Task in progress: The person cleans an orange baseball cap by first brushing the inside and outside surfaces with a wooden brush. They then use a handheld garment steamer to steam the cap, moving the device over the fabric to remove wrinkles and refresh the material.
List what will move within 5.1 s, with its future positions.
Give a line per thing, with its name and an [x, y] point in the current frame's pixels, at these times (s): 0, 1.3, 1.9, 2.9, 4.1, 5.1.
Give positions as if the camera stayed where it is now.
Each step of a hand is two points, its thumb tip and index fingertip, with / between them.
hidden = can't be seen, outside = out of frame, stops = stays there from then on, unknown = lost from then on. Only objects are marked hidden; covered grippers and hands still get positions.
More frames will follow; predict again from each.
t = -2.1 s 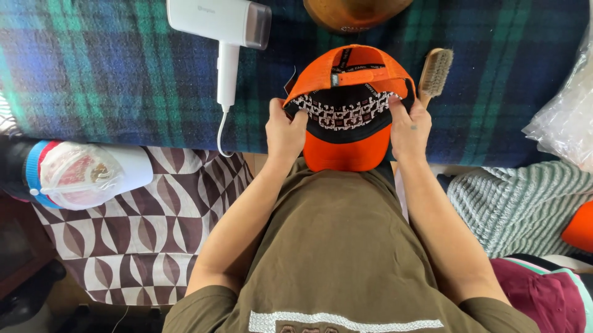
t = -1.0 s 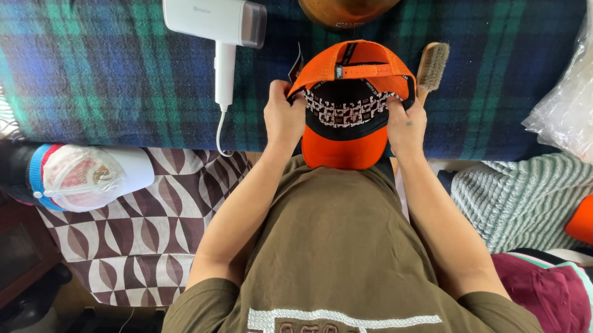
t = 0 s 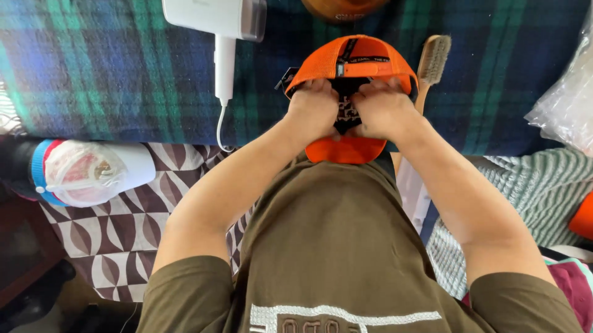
orange baseball cap: [348, 93] [350, 92] [349, 91] [351, 96] [352, 96] [392, 113]
left hand: [338, 140]/[330, 98] [330, 123]/[324, 126] [324, 124]/[324, 130] [330, 104]/[328, 114] [304, 99]/[293, 87] [308, 131]/[294, 90]
right hand: [357, 126]/[361, 107] [351, 128]/[363, 128] [351, 130]/[361, 131] [359, 117]/[364, 116] [391, 86]/[392, 96] [431, 104]/[415, 107]

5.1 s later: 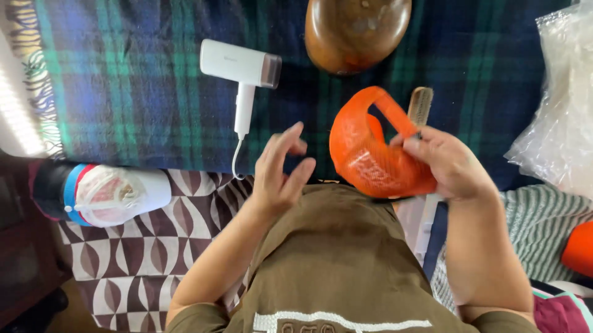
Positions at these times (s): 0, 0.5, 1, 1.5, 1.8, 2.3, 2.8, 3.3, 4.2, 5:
orange baseball cap: [378, 148] [345, 122] [354, 27] [354, 30] [348, 68] [344, 84] [341, 86] [339, 87] stops
left hand: [308, 160]/[298, 128] [312, 87]/[320, 68] outside outside [300, 34]/[302, 19] [297, 55]/[291, 32] [302, 33]/[315, 22] [271, 93]/[274, 86] [297, 123]/[305, 126] [299, 125]/[305, 130]
right hand: [408, 142]/[396, 143] [384, 105]/[383, 72] outside outside [407, 26]/[374, 24] [391, 39]/[380, 26] [389, 34]/[366, 22] [411, 79]/[408, 77] [394, 61]/[383, 64] [396, 74]/[387, 69]

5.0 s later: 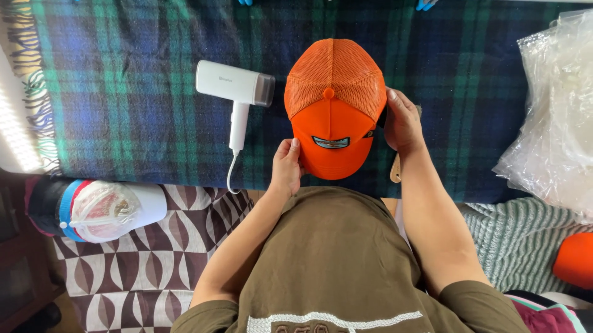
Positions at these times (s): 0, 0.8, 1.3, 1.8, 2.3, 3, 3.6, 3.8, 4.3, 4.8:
left hand: [295, 140]/[301, 145] [294, 141]/[299, 146] [294, 141]/[299, 145] [293, 141]/[299, 146] [292, 140]/[297, 145] [290, 140]/[296, 145] [296, 137]/[292, 137] [297, 86]/[292, 57] [315, 45]/[331, 46] [305, 50]/[324, 49]
right hand: [387, 94]/[378, 89] [376, 116]/[388, 105] [382, 118]/[385, 121] [382, 120]/[382, 127] [386, 107]/[386, 107] [385, 111]/[382, 99] [400, 101]/[405, 84] [379, 79]/[378, 50] [371, 51]/[353, 48] [371, 51]/[348, 50]

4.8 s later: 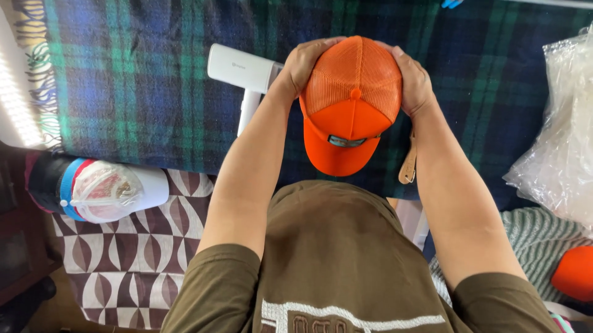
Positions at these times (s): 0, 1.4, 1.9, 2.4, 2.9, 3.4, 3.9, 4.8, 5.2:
wooden brush: [409, 163] [424, 134] [435, 86] [400, 19] [397, 53] [425, 90] [373, 70] [379, 50] [350, 26]
left hand: [328, 41]/[347, 41] [343, 125]/[310, 84] [356, 125]/[310, 79] [354, 125]/[304, 78] [355, 128]/[308, 80] [354, 127]/[307, 81] [353, 128]/[306, 82] [362, 66]/[367, 41] [337, 56]/[333, 22]
right hand: [398, 47]/[372, 44] [415, 148]/[419, 158] [444, 121]/[453, 107] [416, 39]/[414, 29] [411, 63]/[403, 64] [433, 116]/[436, 101] [395, 87]/[389, 71] [406, 87]/[405, 73] [402, 77]/[406, 65]

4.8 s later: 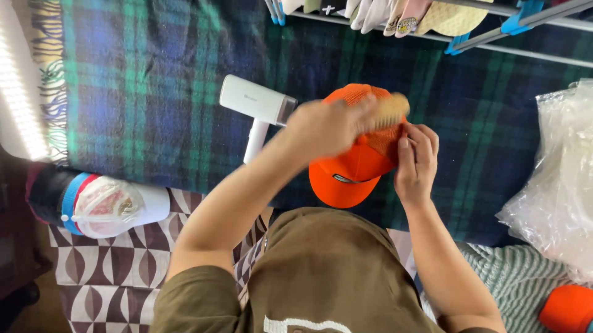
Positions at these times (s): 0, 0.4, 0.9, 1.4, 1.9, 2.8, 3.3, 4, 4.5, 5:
orange baseball cap: [354, 148] [352, 147] [356, 146] [356, 148] [354, 147] [356, 147] [372, 136] [359, 144] [358, 150] [360, 156]
wooden brush: [384, 113] [359, 88] [320, 137] [297, 133] [313, 96] [320, 95] [356, 133] [393, 101] [413, 152] [343, 175]
left hand: [367, 123]/[372, 98] [343, 109]/[342, 78] [311, 156]/[302, 130] [295, 148]/[284, 131] [302, 106]/[302, 92] [313, 104]/[310, 86] [344, 153]/[339, 139] [332, 152]/[321, 121] [330, 156]/[320, 124] [319, 151]/[320, 125]
right hand: [406, 140]/[407, 127] [403, 131]/[407, 116] [401, 129]/[407, 110] [404, 129]/[411, 111] [406, 129]/[407, 115] [408, 130]/[409, 116] [356, 176]/[365, 145] [402, 108]/[395, 111] [421, 166]/[419, 154] [349, 200]/[358, 182]

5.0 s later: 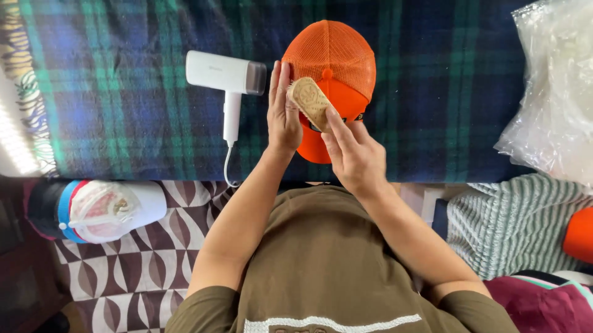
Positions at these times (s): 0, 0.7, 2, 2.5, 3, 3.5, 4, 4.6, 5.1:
wooden brush: [315, 109] [382, 104] [404, 132] [389, 132] [322, 154] [354, 129] [401, 77] [387, 114] [422, 60]
left hand: [288, 93]/[283, 65] [269, 103]/[262, 91] [289, 121]/[294, 123] [289, 120]/[293, 122] [290, 120]/[293, 123] [289, 119]/[293, 122] [290, 120]/[294, 123] stops
right hand: [328, 136]/[331, 112] [381, 133]/[398, 111] [404, 151]/[418, 132] [391, 146]/[399, 146] [341, 159]/[346, 158] [354, 135]/[367, 128] [395, 102]/[408, 113] [382, 139]/[386, 139] [419, 80]/[423, 96]

